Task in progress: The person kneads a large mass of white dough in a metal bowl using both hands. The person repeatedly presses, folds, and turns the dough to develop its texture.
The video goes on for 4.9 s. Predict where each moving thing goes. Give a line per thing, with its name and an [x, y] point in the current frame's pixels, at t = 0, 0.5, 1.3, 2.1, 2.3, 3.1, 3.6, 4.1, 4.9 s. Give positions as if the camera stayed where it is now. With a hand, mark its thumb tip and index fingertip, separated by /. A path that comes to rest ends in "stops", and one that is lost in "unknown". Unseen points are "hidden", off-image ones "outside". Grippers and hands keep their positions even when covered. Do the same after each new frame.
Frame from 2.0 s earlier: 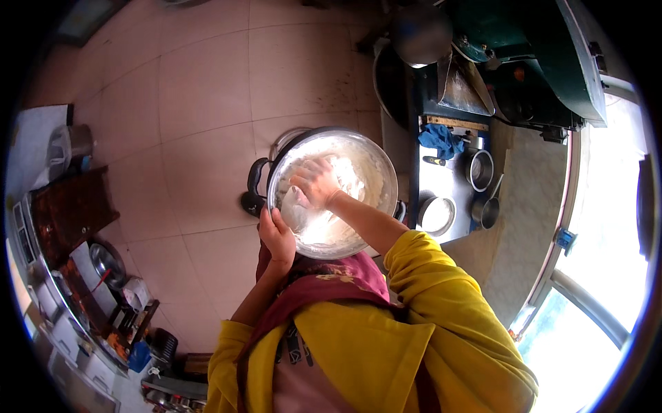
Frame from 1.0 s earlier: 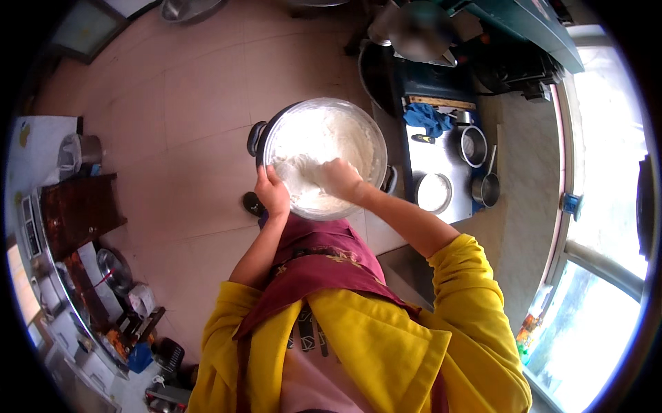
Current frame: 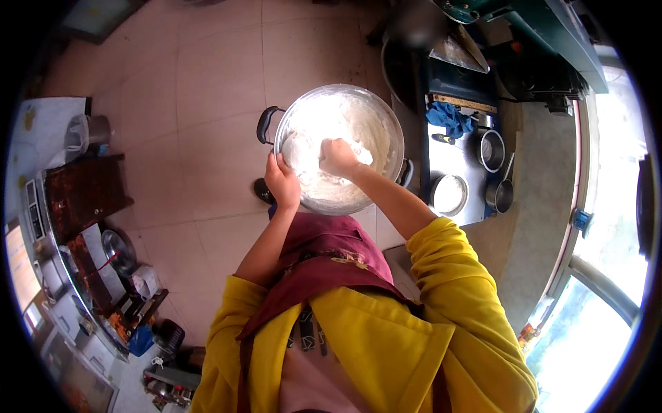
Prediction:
white dough: [321, 159] [328, 164] [316, 188] [323, 170] [329, 162] [331, 181] [331, 156] [329, 163] [330, 161]
metal mixing bowl: [339, 150] [338, 153] [333, 168] [338, 152] [338, 153] [340, 158] [340, 156] [335, 151] [338, 156]
left hand: [280, 156]/[281, 156] [284, 168]/[285, 169] [279, 152]/[273, 160] [288, 168]/[281, 170] [288, 158]/[277, 157] [281, 158]/[278, 153] [286, 165]/[284, 161] [280, 157]/[278, 152] [283, 164]/[279, 160]
right hand: [323, 159]/[325, 157] [342, 170]/[356, 154] [311, 184]/[314, 184] [309, 151]/[309, 144] [325, 125]/[335, 119] [312, 170]/[319, 157] [306, 137]/[312, 134] [304, 147]/[315, 144] [304, 153]/[309, 145]

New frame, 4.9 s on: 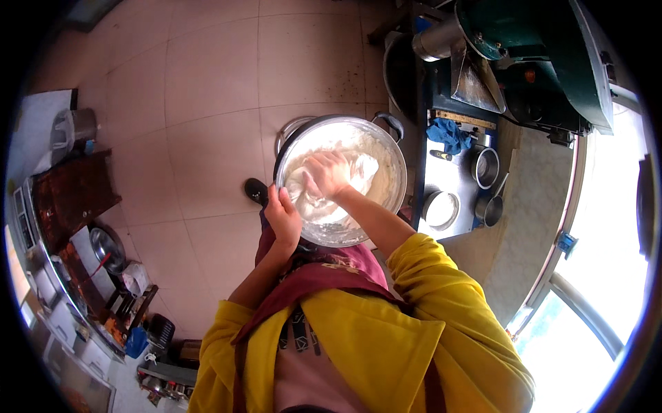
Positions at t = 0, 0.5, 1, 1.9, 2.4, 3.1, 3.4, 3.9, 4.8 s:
white dough: [331, 186] [331, 181] [344, 201] [336, 186] [343, 204] [334, 184] [338, 180] [342, 185] [348, 166]
left hand: [283, 189]/[279, 183] [282, 177]/[276, 173] [282, 181]/[278, 176] [280, 179]/[276, 172] [283, 181]/[278, 175] [281, 181]/[277, 175] [280, 175]/[275, 168] [286, 183]/[278, 175] [293, 179]/[280, 172]
right hand: [305, 176]/[310, 167] [299, 166]/[306, 155] [327, 203]/[326, 194] [312, 169]/[313, 163] [323, 200]/[325, 197] [306, 165]/[309, 164] [309, 168]/[315, 167] [339, 158]/[348, 148] [293, 166]/[296, 155]

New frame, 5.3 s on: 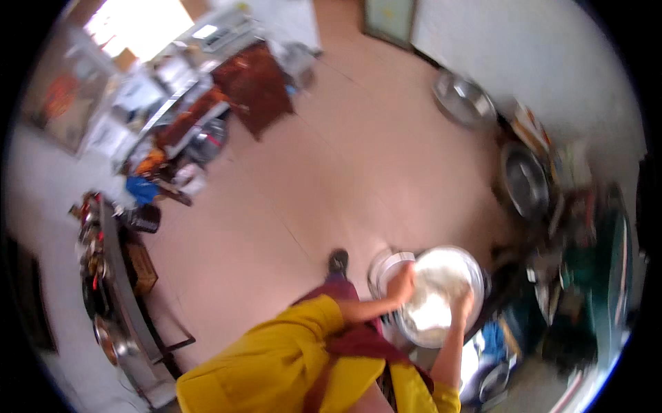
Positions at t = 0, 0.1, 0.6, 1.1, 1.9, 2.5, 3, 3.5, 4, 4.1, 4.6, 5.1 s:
right hand: [459, 293]/[465, 288] [451, 303]/[456, 300] [444, 313]/[453, 315] [450, 282]/[462, 283] [411, 279]/[426, 263] [459, 289]/[467, 280] [413, 296]/[419, 287] [420, 283]/[425, 280] [423, 277]/[427, 276] [425, 275]/[427, 274] [420, 298]/[426, 289] [416, 309]/[424, 297]

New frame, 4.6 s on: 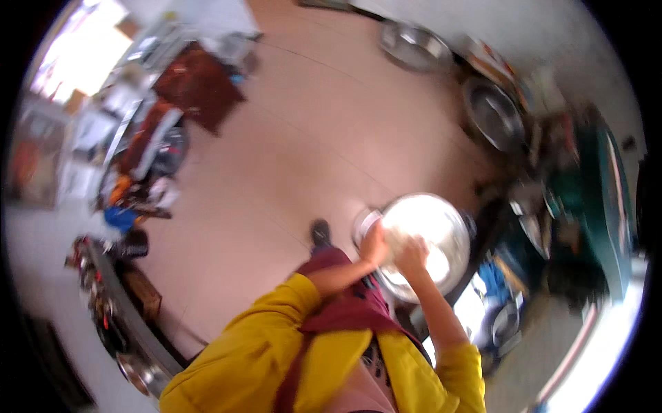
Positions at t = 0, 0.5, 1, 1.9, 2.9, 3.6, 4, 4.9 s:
white dough: [420, 260] [413, 264] [408, 255] [409, 263] [410, 252] [404, 258] [395, 259] [403, 247]
left hand: [379, 235]/[378, 221] [378, 231]/[376, 221] [376, 230]/[375, 221] [378, 225]/[378, 215] [381, 221]/[380, 213] [382, 223]/[380, 214] [380, 228]/[378, 219] [382, 221]/[381, 214]
right hand: [393, 251]/[398, 241] [391, 264]/[396, 250] [387, 239]/[394, 236] [397, 255]/[397, 250] [390, 235]/[395, 222] [410, 271]/[419, 259] [397, 253]/[397, 258] [398, 253]/[401, 249]

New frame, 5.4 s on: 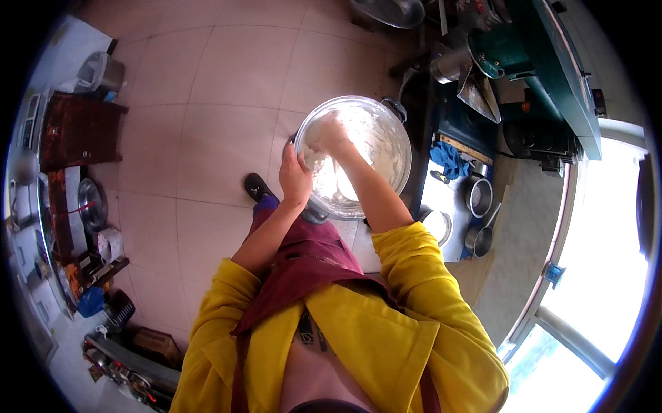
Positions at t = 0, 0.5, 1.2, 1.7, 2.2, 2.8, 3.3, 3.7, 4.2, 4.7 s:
white dough: [339, 165] [350, 171] [349, 180] [345, 179] [346, 176] [343, 169] [352, 183] [352, 171] [352, 155] [359, 168]
left hand: [306, 154]/[301, 146] [307, 152]/[301, 144] [311, 136]/[308, 130] [309, 148]/[308, 142] [307, 156]/[309, 145] [308, 145]/[304, 138] [309, 147]/[304, 142] [306, 155]/[304, 149] [307, 148]/[304, 142] [308, 139]/[307, 136]
right hand: [316, 144]/[330, 118] [362, 151]/[360, 141] [369, 153]/[372, 161] [329, 154]/[346, 145] [340, 146]/[351, 139] [343, 134]/[351, 130] [324, 170]/[340, 160] [330, 154]/[340, 147] [332, 125]/[339, 122] [324, 161]/[337, 147]

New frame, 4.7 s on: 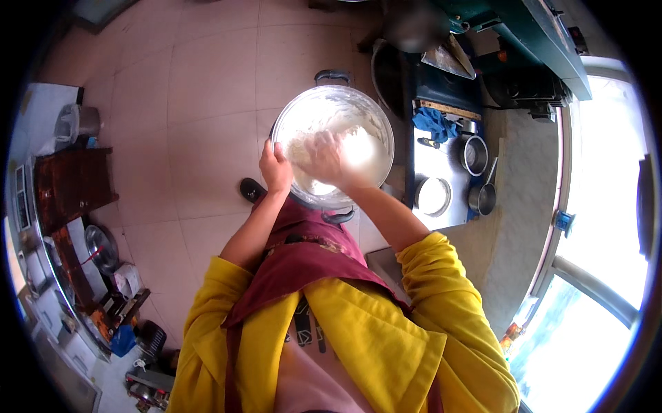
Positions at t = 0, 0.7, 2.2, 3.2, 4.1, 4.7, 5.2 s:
white dough: [335, 157] [340, 148] [337, 153] [326, 155] [317, 167] [316, 161] [324, 164]
left hand: [278, 143]/[276, 140] [277, 155]/[273, 151] [275, 153]/[273, 153] [277, 141]/[275, 138] [279, 149]/[276, 149] [276, 141]/[275, 140] [283, 140]/[276, 134]
right hand: [299, 159]/[309, 142] [294, 154]/[299, 148] [304, 173]/[304, 159] [345, 152]/[354, 118] [310, 177]/[322, 174] [306, 167]/[320, 161] [293, 142]/[294, 134]

